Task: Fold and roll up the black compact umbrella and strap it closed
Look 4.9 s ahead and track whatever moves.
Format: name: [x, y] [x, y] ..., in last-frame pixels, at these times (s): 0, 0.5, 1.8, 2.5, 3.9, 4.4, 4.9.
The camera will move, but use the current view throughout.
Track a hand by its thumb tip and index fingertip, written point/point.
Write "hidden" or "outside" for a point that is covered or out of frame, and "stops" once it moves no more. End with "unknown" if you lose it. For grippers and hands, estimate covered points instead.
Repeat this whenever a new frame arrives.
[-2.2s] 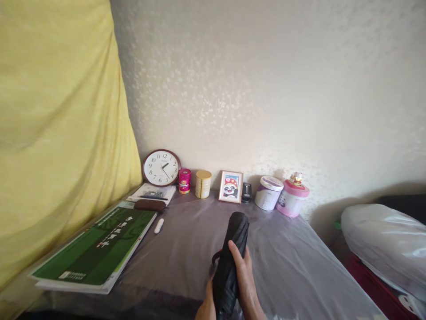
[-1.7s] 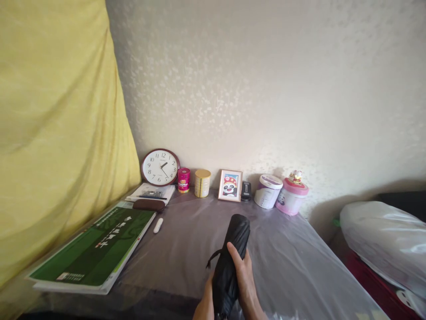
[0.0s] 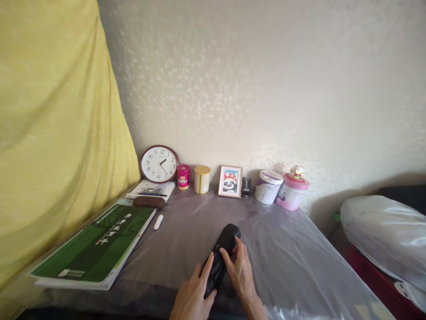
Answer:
black compact umbrella: [221, 258] [220, 257] [216, 261] [218, 261] [223, 250] [225, 248] [221, 243]
left hand: [209, 289]/[212, 254] [208, 290]/[216, 258] [198, 313]/[208, 266] [197, 301]/[204, 264] [199, 285]/[198, 269] [200, 293]/[194, 291] [211, 280]/[206, 279]
right hand: [225, 249]/[233, 237] [228, 257]/[224, 258] [220, 247]/[213, 242] [254, 250]/[250, 247] unknown

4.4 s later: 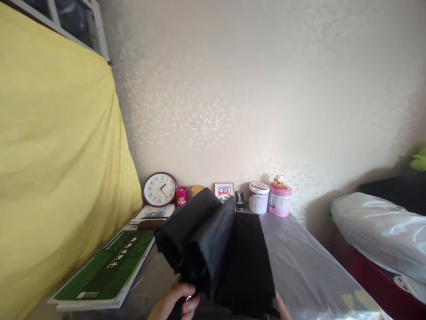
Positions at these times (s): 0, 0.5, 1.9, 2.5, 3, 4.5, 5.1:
black compact umbrella: [214, 249] [216, 250] [230, 259] [233, 263] stops
left hand: [195, 285]/[191, 288] [207, 283]/[204, 284] [214, 302]/[215, 265] [217, 298]/[223, 272] unknown

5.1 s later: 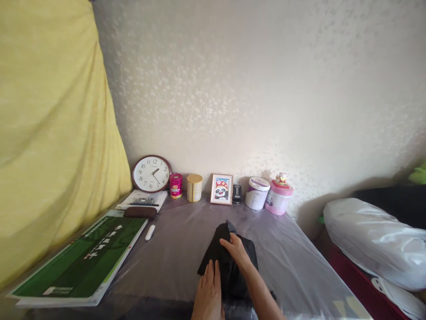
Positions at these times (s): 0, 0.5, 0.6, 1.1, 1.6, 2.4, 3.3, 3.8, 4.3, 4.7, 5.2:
left hand: [215, 310]/[216, 264] [220, 299]/[224, 275] [221, 299]/[227, 276] [221, 293]/[223, 267] [210, 286]/[221, 263] [211, 306]/[215, 263] [212, 312]/[215, 264] [212, 304]/[213, 269] [225, 295]/[222, 263] [216, 298]/[217, 263] [212, 303]/[214, 262]
right hand: [220, 239]/[222, 240] [216, 240]/[213, 245] [216, 242]/[213, 245] [215, 251]/[208, 252] [217, 241]/[212, 242] unknown

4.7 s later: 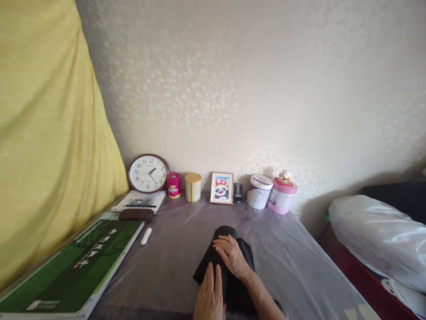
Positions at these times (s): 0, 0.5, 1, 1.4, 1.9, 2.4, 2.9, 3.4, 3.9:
left hand: [217, 306]/[218, 268] [212, 313]/[214, 267] [211, 308]/[211, 263] [209, 308]/[210, 264] [211, 315]/[211, 266] [211, 318]/[212, 268] [212, 309]/[212, 277] [208, 299]/[219, 267] [204, 304]/[214, 265]
right hand: [219, 248]/[212, 248] [235, 227]/[231, 225] [253, 240]/[250, 247] [254, 244]/[252, 250] [243, 233]/[245, 244] [227, 227]/[225, 229] [219, 233]/[217, 238] [218, 253]/[211, 252] [228, 230]/[224, 226]

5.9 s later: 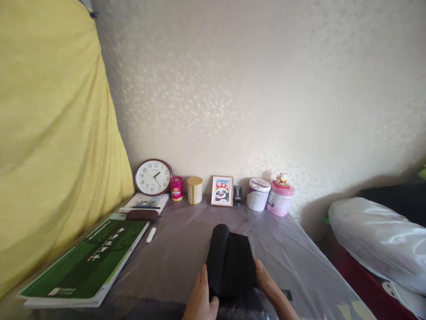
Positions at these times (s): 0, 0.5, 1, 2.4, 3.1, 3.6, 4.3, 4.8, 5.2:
left hand: [210, 299]/[204, 265] [210, 303]/[205, 267] [211, 303]/[205, 266] [204, 300]/[216, 268] [207, 316]/[213, 266] [207, 318]/[212, 267] [206, 315]/[210, 272] [213, 304]/[217, 275] [208, 309]/[214, 269]
right hand: [244, 263]/[239, 261] [244, 249]/[245, 250] [231, 235]/[230, 238] [213, 237]/[208, 242] unknown

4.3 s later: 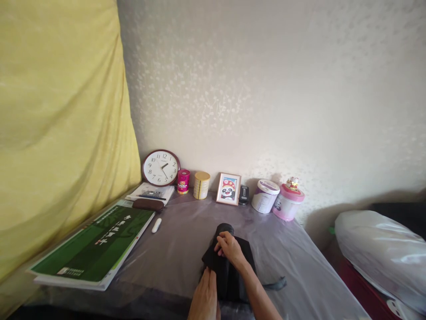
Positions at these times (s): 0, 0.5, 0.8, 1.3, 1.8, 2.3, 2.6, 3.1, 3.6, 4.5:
left hand: [209, 312]/[213, 270] [216, 303]/[221, 273] [211, 306]/[218, 267] [211, 307]/[213, 266] [213, 304]/[214, 264] [211, 307]/[213, 264] [210, 307]/[213, 264] [211, 305]/[209, 271] [212, 302]/[218, 265] [207, 303]/[211, 265]
right hand: [219, 237]/[217, 236] [214, 246]/[210, 252] [217, 252]/[210, 254] [221, 227]/[216, 228] [255, 249]/[250, 250] [242, 246]/[239, 244] [229, 237]/[227, 235] [218, 241]/[216, 243] [214, 249]/[211, 253] [220, 229]/[215, 230]

